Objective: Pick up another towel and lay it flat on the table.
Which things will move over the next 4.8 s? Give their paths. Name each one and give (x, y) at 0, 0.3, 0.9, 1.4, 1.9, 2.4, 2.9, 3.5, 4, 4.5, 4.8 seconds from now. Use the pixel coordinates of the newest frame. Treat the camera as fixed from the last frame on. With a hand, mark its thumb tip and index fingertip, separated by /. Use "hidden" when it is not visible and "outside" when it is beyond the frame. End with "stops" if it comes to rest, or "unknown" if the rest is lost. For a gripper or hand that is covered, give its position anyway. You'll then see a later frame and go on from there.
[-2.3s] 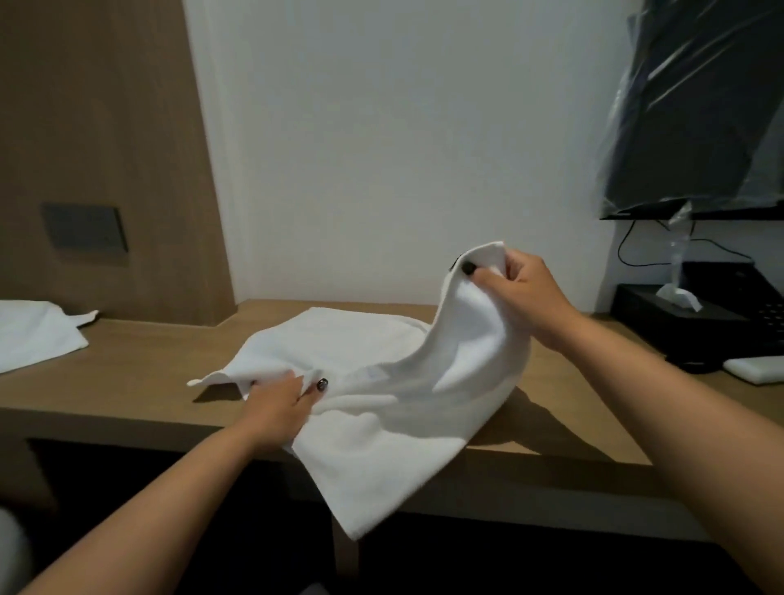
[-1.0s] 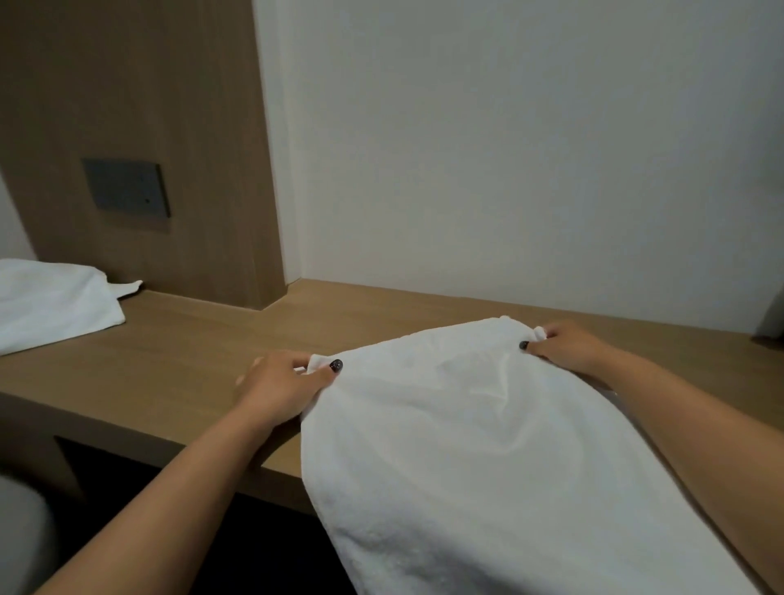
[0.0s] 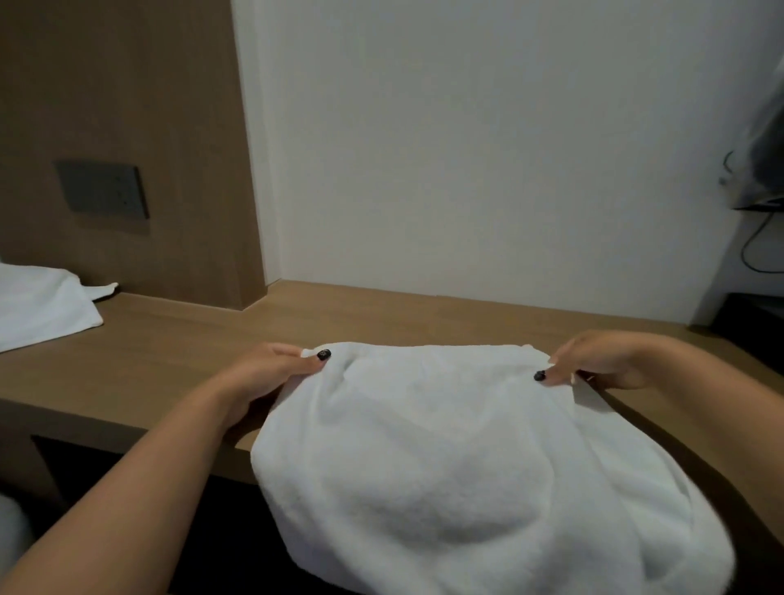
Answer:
white towel: (466, 478) (456, 475) (453, 462) (485, 536) (482, 564) (488, 572) outside (487, 523) (491, 441) (533, 433) (525, 460)
left hand: (325, 366)/(325, 376) (319, 346)/(323, 352) (286, 298)/(293, 308) (420, 281)/(428, 295) (490, 383)/(482, 361) (487, 389)/(485, 392) (499, 378)/(503, 376) (535, 274)/(535, 285) (339, 210)/(333, 227) (335, 202)/(321, 207) (309, 231)/(297, 220)
right hand: (541, 384)/(559, 383) (533, 376)/(543, 377) (580, 324)/(570, 327) (554, 364)/(546, 367) (509, 442)/(504, 453) (522, 436)/(537, 433) (510, 397)/(543, 359) (550, 293)/(588, 305) (681, 220)/(694, 244) outside outside

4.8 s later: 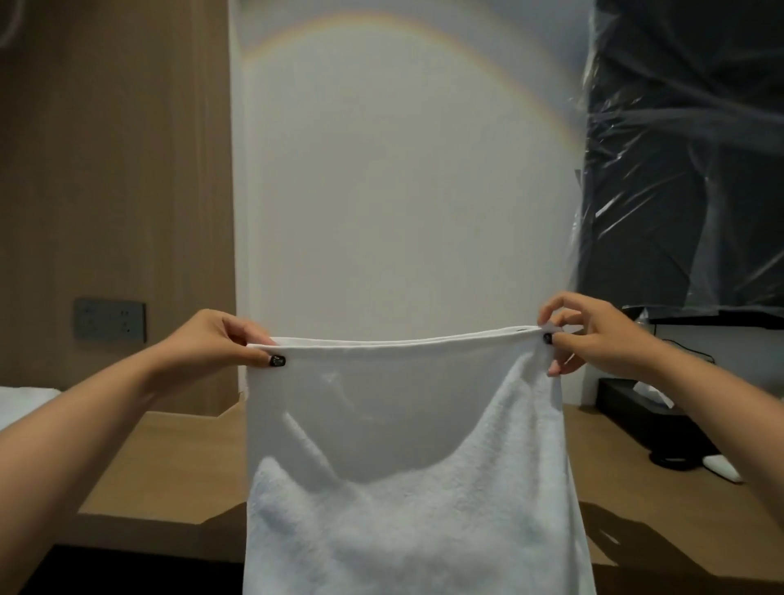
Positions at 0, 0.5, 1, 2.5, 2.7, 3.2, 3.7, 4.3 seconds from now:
white towel: (410, 491) (379, 517) (412, 504) (419, 469) (407, 505) (385, 486) (393, 473) (378, 444)
left hand: (287, 363)/(278, 354) (275, 349)/(273, 338) (295, 343)/(289, 339) (308, 332)/(297, 334) (296, 416)/(283, 415) (262, 434)/(254, 435) (247, 436)/(246, 428) (254, 452)/(249, 439)
right hand: (548, 336)/(540, 327) (543, 397)/(530, 397) (564, 371)/(553, 375) (505, 308)/(495, 309) (462, 366)/(456, 364) (351, 407)/(348, 374) (378, 484)/(401, 453) (376, 431)/(387, 454)

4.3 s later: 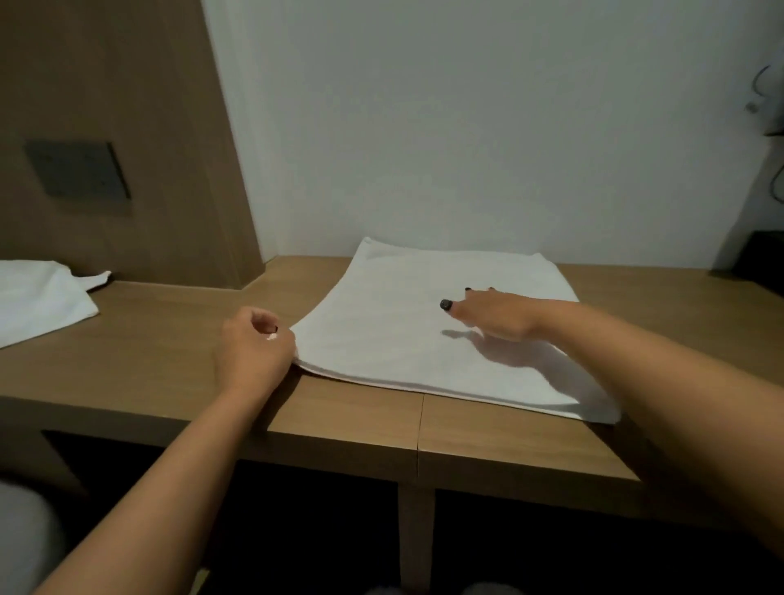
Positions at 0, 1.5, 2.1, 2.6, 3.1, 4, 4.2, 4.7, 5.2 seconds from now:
white towel: (447, 321) (435, 329) (446, 337) (442, 345) (444, 343) (438, 330) (432, 329) (430, 331) (442, 344)
left hand: (284, 332)/(276, 317) (438, 360)/(389, 323) (385, 360)/(368, 319) (421, 344)/(386, 324) (425, 366)/(385, 322) (398, 361)/(388, 325) (482, 349)/(467, 317) (480, 364)/(462, 323) (496, 417)/(468, 353)
right hand: (445, 306)/(457, 333) (519, 353)/(510, 309) (454, 376)/(487, 329) (451, 362)/(453, 341) (444, 377)/(453, 340) (578, 347)/(556, 328) (640, 341)/(621, 332) (656, 360)/(650, 366) (649, 393)/(673, 419)

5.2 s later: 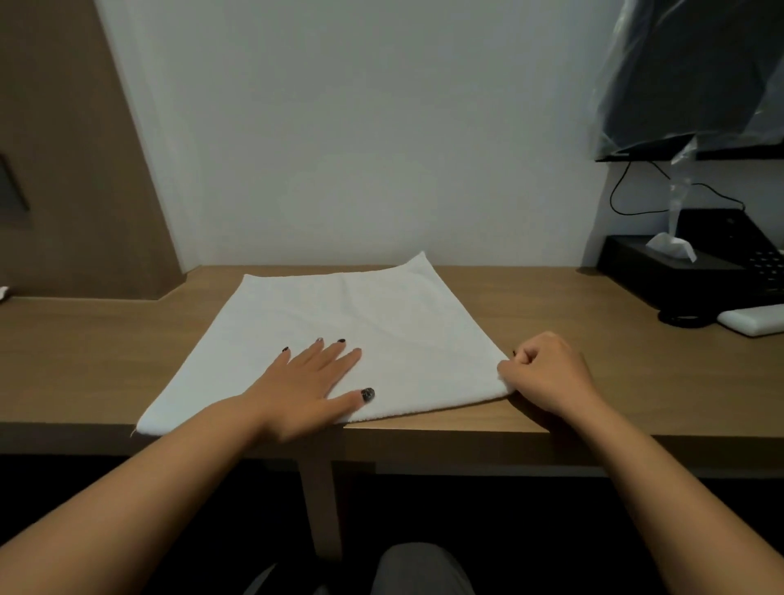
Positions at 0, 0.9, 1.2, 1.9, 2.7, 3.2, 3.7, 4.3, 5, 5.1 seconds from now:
white towel: (333, 337) (339, 340) (342, 342) (342, 342) (342, 342) (342, 342) (342, 342) (348, 344) (407, 351) (404, 355)
left hand: (369, 392)/(364, 345) (277, 348)/(259, 323) (276, 331)/(258, 332) (298, 312)/(277, 298) (298, 290)/(272, 279) (305, 311)/(295, 284) (235, 375)/(223, 344) (219, 445)/(272, 389) (221, 353)/(224, 320) (268, 360)/(269, 317)
right hand: (505, 367)/(520, 386) (384, 329)/(405, 301) (404, 321)/(423, 312) (385, 297)/(411, 285) (389, 280)/(416, 266) (352, 287)/(345, 260) (421, 337)/(432, 310) (414, 356)/(407, 325) (409, 373)/(447, 342) (401, 373)/(441, 344)

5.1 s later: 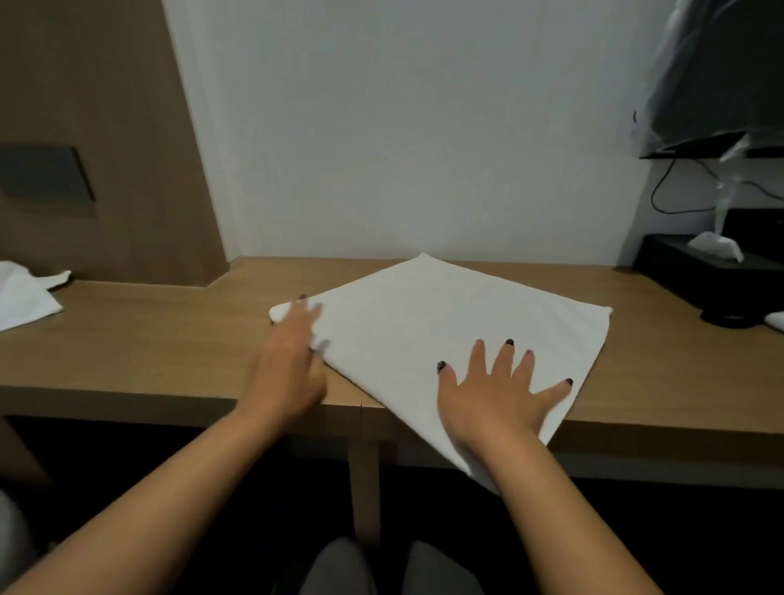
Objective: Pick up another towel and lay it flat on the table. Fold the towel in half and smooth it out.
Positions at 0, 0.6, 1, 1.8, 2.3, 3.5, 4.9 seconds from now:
white towel: (447, 343) (444, 340) (436, 342) (383, 344) (385, 344) (399, 341) (379, 356)
left hand: (319, 343)/(320, 303) (504, 470)/(497, 430) (363, 430)/(391, 405) (227, 353)/(243, 357) (240, 341)/(254, 362) (272, 277)/(278, 291) (278, 293)/(268, 318)
right hand: (446, 359)/(482, 334) (516, 398)/(498, 367) (524, 436)/(504, 382) (557, 394)/(556, 366) (558, 391)/(542, 365) (516, 278)/(519, 284) (492, 307)/(491, 310)

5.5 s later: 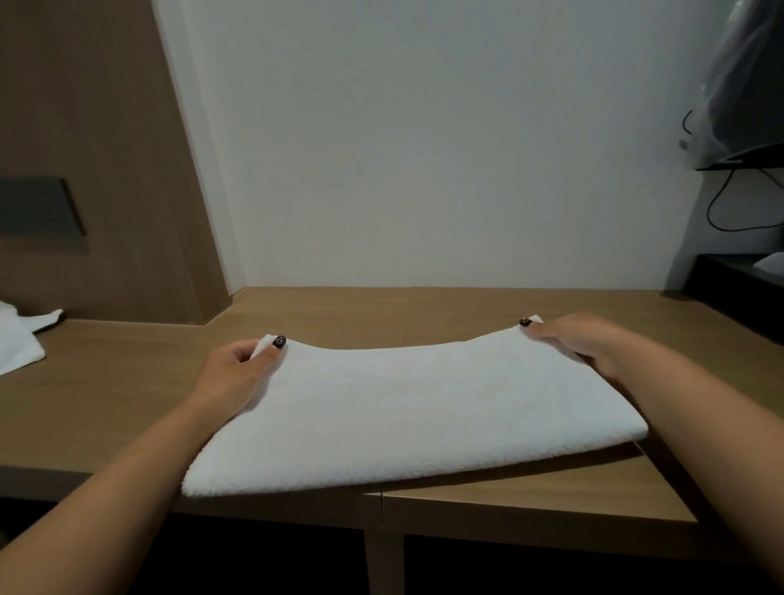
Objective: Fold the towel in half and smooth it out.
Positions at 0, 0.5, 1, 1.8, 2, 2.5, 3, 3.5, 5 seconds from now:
white towel: (410, 409) (419, 400) (455, 311) (459, 428) (446, 409) (447, 394) (458, 394) stops
left hand: (283, 339)/(280, 363) (264, 331)/(276, 340) (190, 189)/(219, 203) (312, 347)/(311, 360) (306, 341)/(306, 364) (363, 342)/(355, 334) (424, 399)/(389, 355) (404, 382)/(347, 352) (409, 375)/(388, 343)
right hand: (516, 330)/(528, 346) (534, 296)/(537, 309) (666, 174)/(665, 195) (582, 324)/(601, 339) (563, 320)/(579, 328) (505, 332)/(498, 331) (444, 380)/(446, 342) (508, 354)/(549, 326) (431, 375)/(425, 347)

